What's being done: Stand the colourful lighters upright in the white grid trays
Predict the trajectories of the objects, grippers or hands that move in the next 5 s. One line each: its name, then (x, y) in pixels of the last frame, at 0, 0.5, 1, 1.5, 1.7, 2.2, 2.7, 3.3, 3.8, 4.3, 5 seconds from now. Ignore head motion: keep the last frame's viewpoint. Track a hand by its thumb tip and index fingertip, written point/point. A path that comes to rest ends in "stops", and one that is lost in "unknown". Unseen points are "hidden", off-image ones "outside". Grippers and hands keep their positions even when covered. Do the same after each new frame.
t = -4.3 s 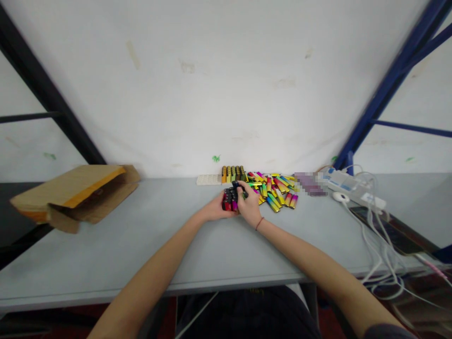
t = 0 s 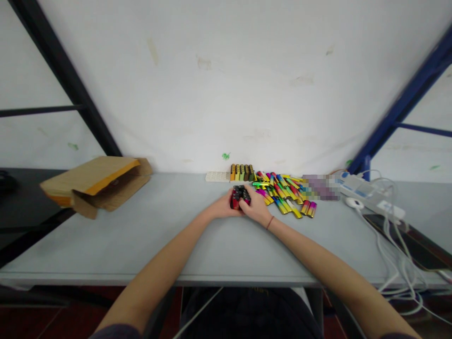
white grid tray: hidden hidden hidden hidden hidden (245, 215) (253, 211) stops
bunch of multicoloured lighters: (244, 195) (245, 196) (245, 196) (245, 194) (246, 192) (247, 195) (258, 191) (295, 174) hidden hidden hidden
bunch of blue lighters: hidden hidden hidden hidden hidden hidden (244, 196) (244, 196) (244, 196) (245, 194) (289, 176)
right hand: (242, 200)/(240, 188) (243, 200)/(241, 188) (244, 199)/(242, 187) (243, 197)/(246, 196) (242, 196)/(246, 196) (243, 195)/(247, 196) (256, 184)/(255, 188) (289, 175)/(290, 174) (284, 175)/(288, 171) (244, 199)/(241, 192) (285, 177)/(288, 183)

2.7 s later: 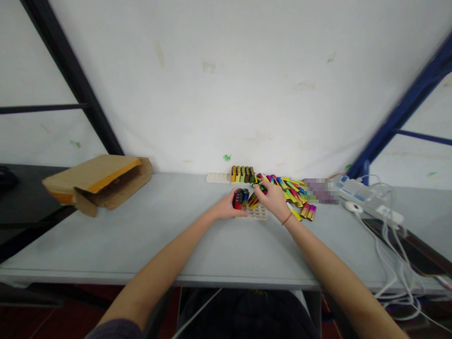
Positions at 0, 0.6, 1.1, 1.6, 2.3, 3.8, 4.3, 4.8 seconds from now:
bunch of multicoloured lighters: (258, 192) (295, 177) hidden hidden hidden hidden hidden hidden
bunch of blue lighters: (245, 196) (245, 196) (245, 196) (246, 195) (289, 179) hidden hidden hidden
left hand: (248, 215)/(245, 193) (248, 214)/(244, 193) (248, 214)/(244, 192) (246, 213)/(243, 193) (246, 212)/(244, 190) (240, 205)/(238, 199) (239, 203)/(235, 200) (237, 201)/(235, 200)
right hand: (257, 185)/(256, 189) (289, 177)/(291, 177) (285, 177)/(288, 174) (244, 200)/(242, 193) (285, 179)/(288, 185) (243, 202)/(240, 195) (246, 201)/(240, 196) (242, 201)/(241, 197)

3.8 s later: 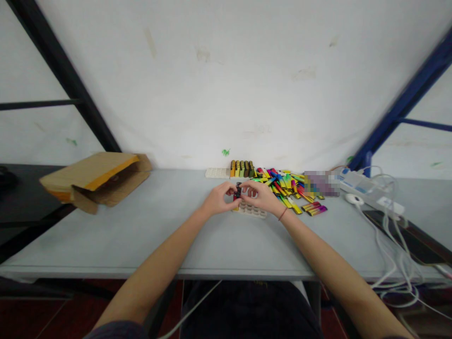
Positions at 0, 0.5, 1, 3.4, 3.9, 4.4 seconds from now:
small bunch of rainbow lighters: (239, 190) (238, 191) (238, 189) (243, 184) (256, 176) (261, 177)
left hand: (239, 199)/(237, 194) (238, 197)/(234, 195) (236, 196)/(234, 195) (234, 195)/(239, 194) (245, 193)/(247, 188) (251, 191)/(252, 187)
right hand: (243, 197)/(239, 190) (246, 196)/(239, 191) (241, 196)/(240, 192) (249, 184)/(241, 184) (257, 175)/(253, 174) (262, 179)/(261, 180)

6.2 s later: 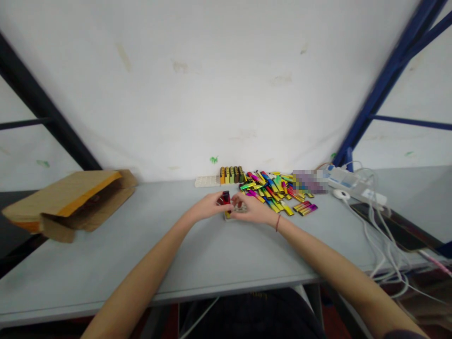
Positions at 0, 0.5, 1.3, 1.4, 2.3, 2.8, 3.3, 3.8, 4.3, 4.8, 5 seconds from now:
white grid tray: (239, 210) (232, 213) (239, 209) (240, 209) (177, 184) (184, 182) stops
bunch of red lighters: (225, 200) (230, 194) (295, 190) (296, 189) hidden hidden hidden hidden hidden hidden hidden
left hand: (233, 207)/(230, 203) (237, 197)/(231, 189) (234, 222)/(234, 201) (233, 222)/(234, 203) (176, 191)/(176, 185) (185, 186)/(183, 181) (230, 207)/(232, 202) unknown
right hand: (234, 213)/(232, 203) (233, 203)/(230, 202) (293, 189)/(295, 189) (290, 189)/(293, 190) (232, 228)/(230, 225) (223, 224)/(221, 220) (232, 224)/(230, 211) stops

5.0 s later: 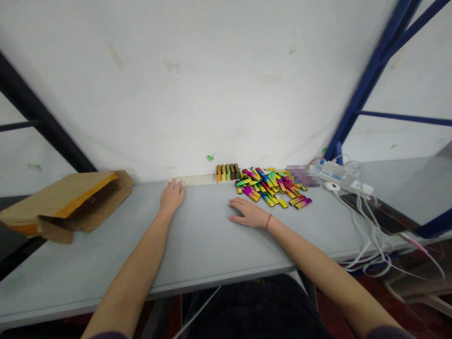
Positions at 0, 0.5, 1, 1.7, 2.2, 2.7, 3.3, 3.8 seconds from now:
white grid tray: (180, 182) (178, 188) (183, 202) (233, 210) (233, 212) (234, 210) (239, 213) (235, 213)
magenta and yellow lighter: hidden hidden (247, 196) (258, 191) (268, 187) (251, 192) (232, 198) (227, 198)
left hand: (183, 188)/(182, 181) (177, 193)/(176, 194) (185, 207)/(179, 209) (233, 218)/(233, 203) (224, 223)/(228, 201) (225, 223)/(224, 203) (232, 225)/(231, 203) (232, 224)/(230, 199)
right hand: (230, 219)/(228, 207) (242, 201)/(242, 201) (251, 199)/(248, 199) unknown

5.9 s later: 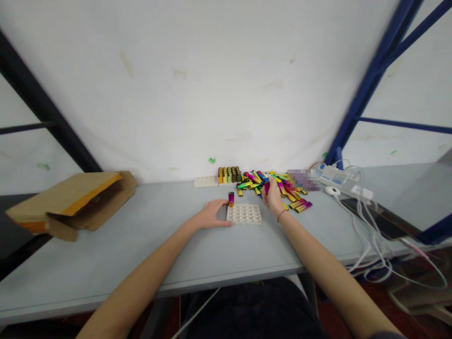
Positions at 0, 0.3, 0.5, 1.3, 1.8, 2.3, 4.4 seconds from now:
magenta and yellow lighter: (266, 188) (265, 190) (264, 190) (246, 194) (234, 200) (228, 203) (229, 203)

